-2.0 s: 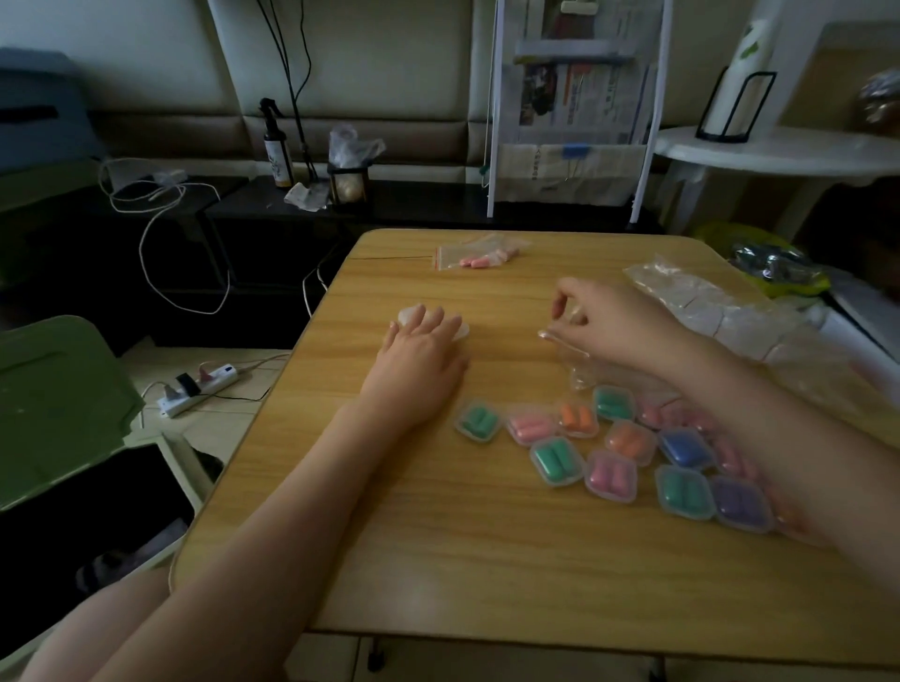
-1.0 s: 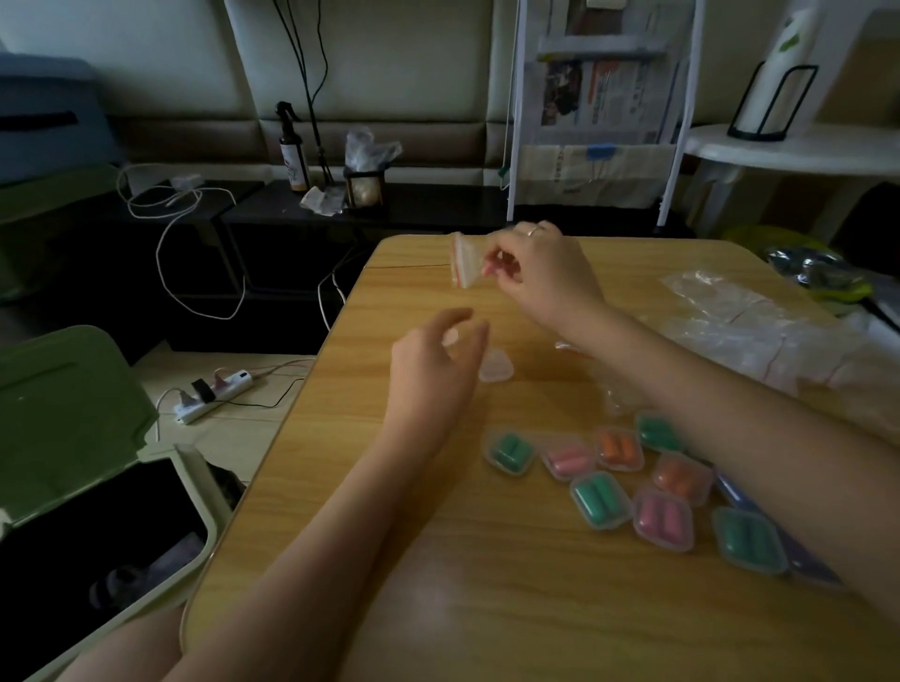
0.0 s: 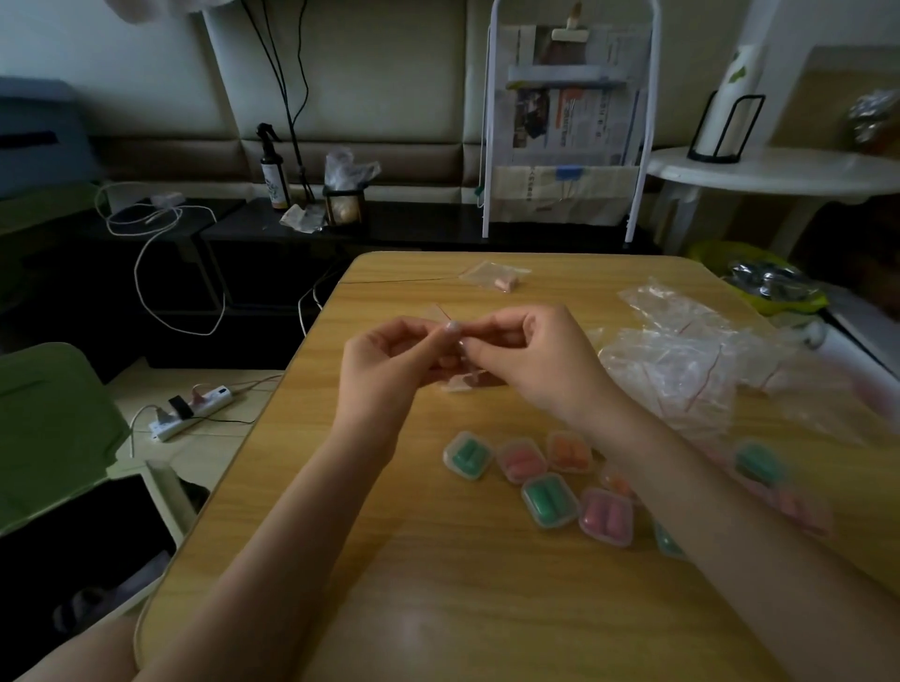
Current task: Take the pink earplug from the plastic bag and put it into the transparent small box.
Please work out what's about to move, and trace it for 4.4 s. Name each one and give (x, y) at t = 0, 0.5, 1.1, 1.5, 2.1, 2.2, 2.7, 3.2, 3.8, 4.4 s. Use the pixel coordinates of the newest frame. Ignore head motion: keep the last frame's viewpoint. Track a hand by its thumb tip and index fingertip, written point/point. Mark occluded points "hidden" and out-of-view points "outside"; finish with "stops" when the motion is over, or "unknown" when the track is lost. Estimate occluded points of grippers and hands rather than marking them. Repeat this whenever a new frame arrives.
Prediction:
small clear zip bag: (450, 329) (461, 335) (463, 342) (470, 345) (458, 326) (467, 321) (468, 329) (465, 341) (470, 342) (461, 333)
bright pink foam earplug: hidden hidden hidden hidden hidden hidden (450, 341) (452, 352) (469, 360) (474, 353)
bright pink foam earplug: hidden hidden hidden hidden hidden hidden (431, 333) (436, 351) (456, 361) (468, 365)
left hand: (457, 329)/(451, 337) (461, 335)/(464, 341) (455, 337)/(460, 370) (454, 341)/(457, 372) (490, 349)/(483, 373) (483, 348)/(478, 372) (408, 316)/(411, 321) (436, 327)/(427, 334) (446, 347)/(438, 346) (426, 325)/(433, 320)
right hand: (459, 344)/(450, 329) (467, 331)/(471, 359) (464, 330)/(469, 373) (477, 325)/(493, 353) (479, 340)/(454, 344) (475, 342)/(459, 310) (457, 352)/(472, 286) (450, 354)/(436, 322) (453, 363)/(451, 335) (456, 367)/(460, 347)

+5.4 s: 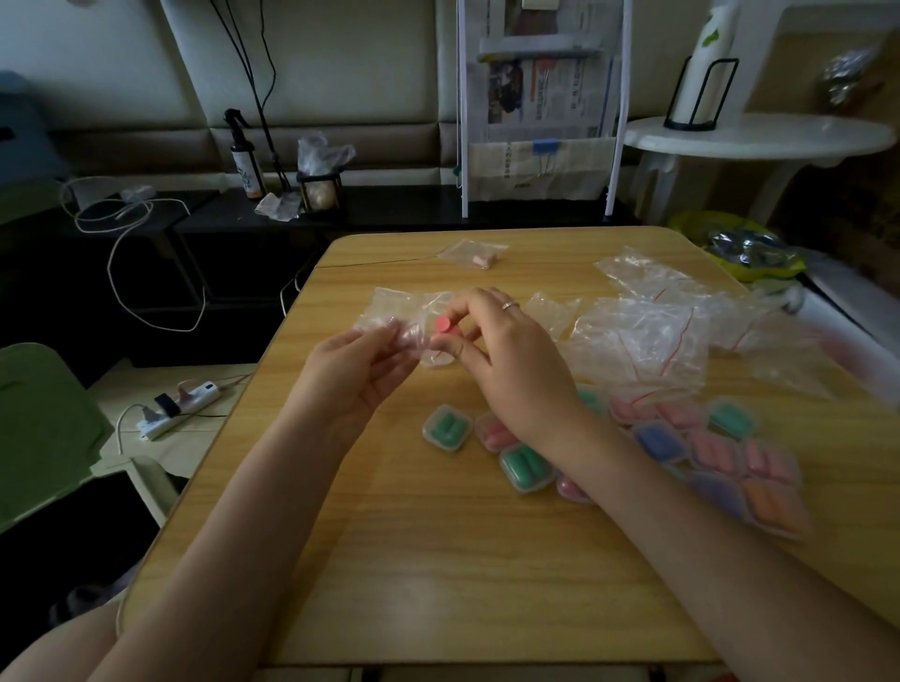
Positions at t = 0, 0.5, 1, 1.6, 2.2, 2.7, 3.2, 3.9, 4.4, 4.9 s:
small clear zip bag: (402, 315) (391, 299) (494, 282) (537, 317) (532, 305) stops
small transparent hinged box: (437, 354) (437, 354) (437, 354) (440, 359) (453, 328) (440, 321) (484, 346) (442, 340) (452, 344) (445, 357)
bright pink foam earplug: (443, 323) (505, 310) (562, 294) (533, 318) (504, 343) (498, 341) (492, 321) (485, 296) (450, 342) hidden
left hand: (398, 323)/(408, 328) (397, 307)/(386, 316) (449, 326)/(401, 293) (440, 373)/(452, 344) (447, 331)/(420, 309) (433, 316)/(450, 310) (476, 369)/(483, 313) (449, 360)/(438, 311) (464, 363)/(450, 314) (444, 352)/(453, 335)
right hand: (428, 333)/(446, 318) (488, 308)/(475, 301) (524, 275)/(527, 291) (560, 283)/(575, 276) (446, 333)/(436, 311) (441, 314)/(440, 312) (503, 285)/(477, 298) (473, 305)/(463, 298) (449, 339)/(456, 330) (446, 346)/(431, 341)

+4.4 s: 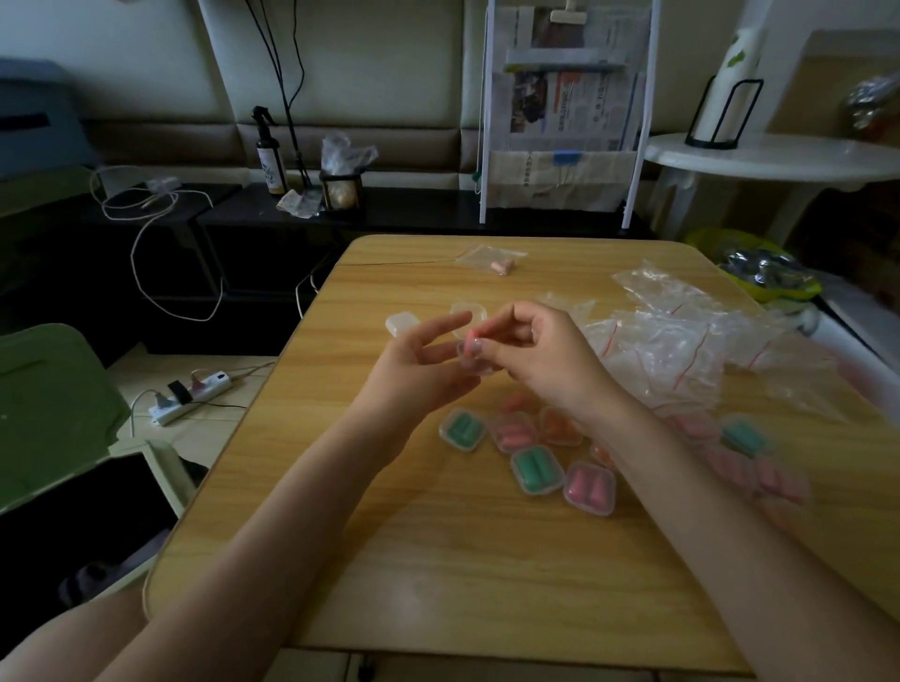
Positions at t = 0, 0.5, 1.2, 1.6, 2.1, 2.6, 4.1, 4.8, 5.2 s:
small transparent hinged box: (472, 346) (464, 359) (382, 325) (400, 326) (436, 345) (438, 351) (524, 337) (487, 395) (484, 390)
small transparent hinged box: (402, 325) (402, 325) (402, 325) (402, 325) (402, 325) (402, 325) (402, 325) (402, 325) (421, 327)
bright pink foam earplug: (470, 345) hidden hidden hidden (428, 360) (428, 363) (517, 338) (479, 394) (480, 393)
bright pink foam earplug: hidden hidden hidden (428, 366) (438, 349) (441, 366) hidden (490, 397) (494, 393)
left hand: (484, 366)/(471, 317) (463, 354)/(473, 337) (392, 325)/(387, 307) (400, 324)/(411, 325) (429, 345)/(447, 332) (425, 351)/(421, 338) (416, 348)/(433, 344) (391, 340)/(394, 294) (417, 333)/(424, 304)
right hand: (470, 342)/(477, 333) (466, 348)/(451, 342) (398, 425)/(370, 418) (429, 375)/(417, 359) (433, 348)/(431, 330) (453, 329)/(441, 355) (518, 332)/(503, 310) (477, 373)/(469, 368) (490, 273)/(470, 264)

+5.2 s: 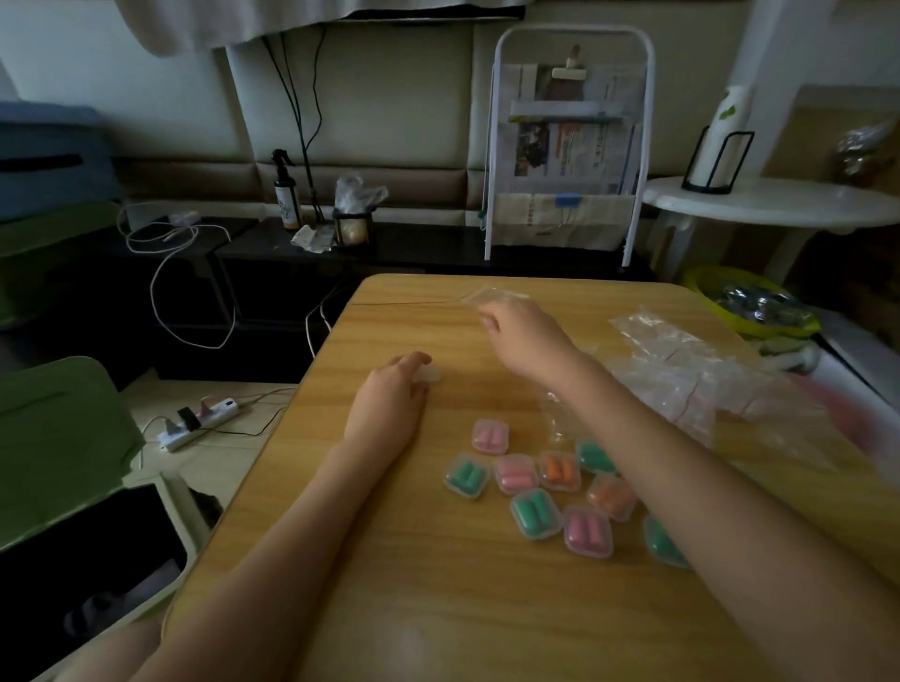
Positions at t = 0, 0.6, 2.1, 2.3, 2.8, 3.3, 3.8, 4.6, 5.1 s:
small clear zip bag: (489, 297) (469, 315) (429, 386) (444, 388) (454, 379) (466, 382) (474, 383) (479, 380) (474, 374)
small transparent hinged box: (427, 373) (442, 387) (454, 428) stops
left hand: (423, 376)/(430, 348) (451, 399)/(452, 374) (423, 364)/(408, 364) (445, 372)/(424, 368) (454, 371)/(444, 363) (465, 372)/(461, 385) (468, 367)/(471, 393) (475, 358)/(477, 392) (465, 364)/(472, 400)
right hand: (493, 320)/(475, 310) (486, 325)/(478, 329) (429, 388)/(447, 371) (430, 392)/(443, 389) (451, 385)/(455, 363) (466, 374)/(464, 355) (476, 355)/(463, 394) (475, 359)/(457, 394) (473, 361)/(466, 398)

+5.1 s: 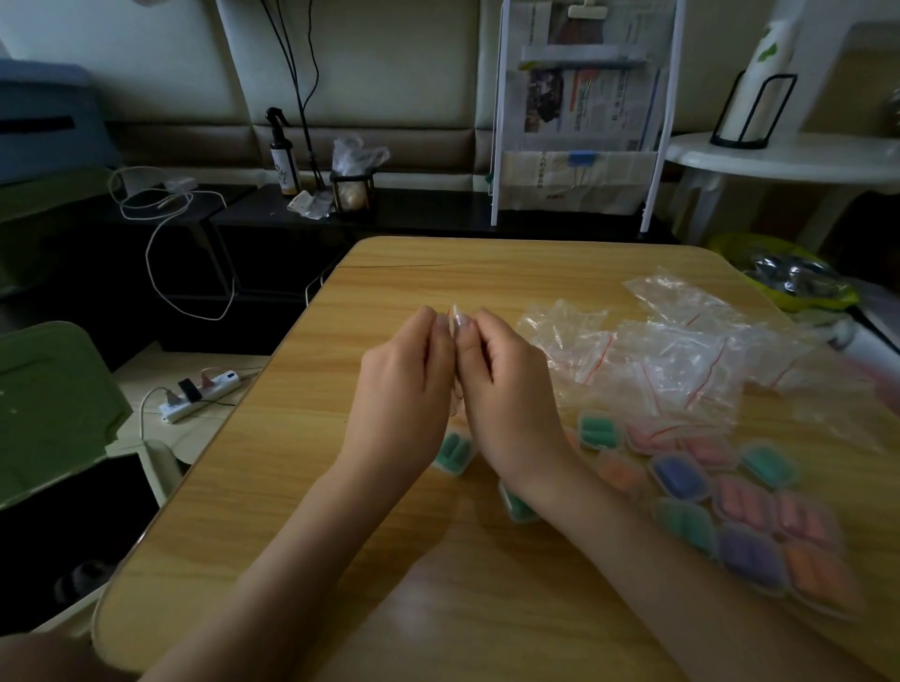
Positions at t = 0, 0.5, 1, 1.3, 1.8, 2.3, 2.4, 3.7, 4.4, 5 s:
small clear zip bag: (454, 329) (454, 334) (448, 334) (440, 328) (469, 326) (451, 309) (452, 315) (407, 296) (455, 322) (506, 329)
pale pink earplug pair: hidden hidden hidden hidden hidden (427, 303) (429, 302) (413, 349) hidden hidden
left hand: (447, 320)/(455, 362) (448, 323)/(450, 367) (433, 321)/(433, 361) (417, 306)/(421, 348) (469, 331)/(460, 355) (402, 299)/(404, 293) (419, 316)/(405, 296) (409, 338)/(437, 344) (421, 352)/(397, 356) (404, 379)/(397, 352)
right hand: (457, 317)/(447, 360) (457, 318)/(457, 361) (463, 314)/(471, 347) (435, 330)/(462, 337) (458, 343)/(444, 378) (441, 324)/(440, 265) (451, 332)/(432, 278) (423, 366)/(406, 309) (470, 347)/(448, 266) (549, 327)/(524, 304)

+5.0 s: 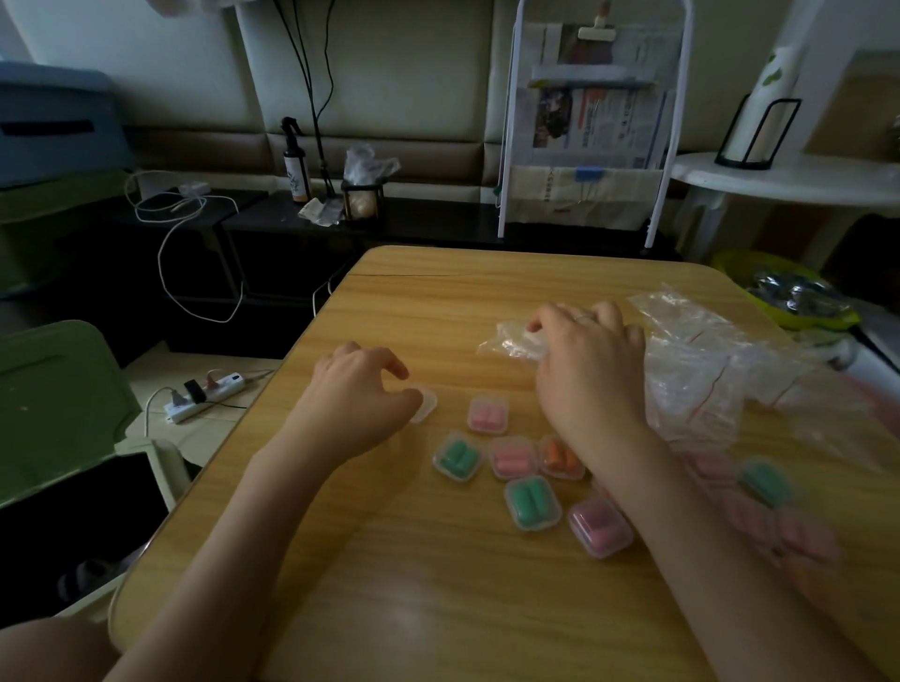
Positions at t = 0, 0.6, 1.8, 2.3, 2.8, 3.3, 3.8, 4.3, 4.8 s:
small clear zip bag: (515, 342) (536, 337) stops
small transparent hinged box: (420, 404) (436, 390) (444, 372) (425, 357) (434, 350) (442, 347) (440, 346) (461, 355) (411, 337)
left hand: (413, 387)/(406, 360) (442, 404)/(430, 366) (426, 334)/(467, 395) (425, 313)/(449, 363) (429, 314)/(449, 345) (448, 331)/(444, 356) (435, 319)/(470, 362) (462, 346)/(468, 371) (403, 338)/(442, 352)
right hand: (556, 340)/(532, 317) (428, 395)/(418, 353) (423, 388)/(442, 346) (437, 354)/(434, 327) (434, 349)/(435, 346) (429, 355)/(434, 332) (432, 358)/(449, 344) (491, 313)/(469, 310) (440, 348)/(447, 341)

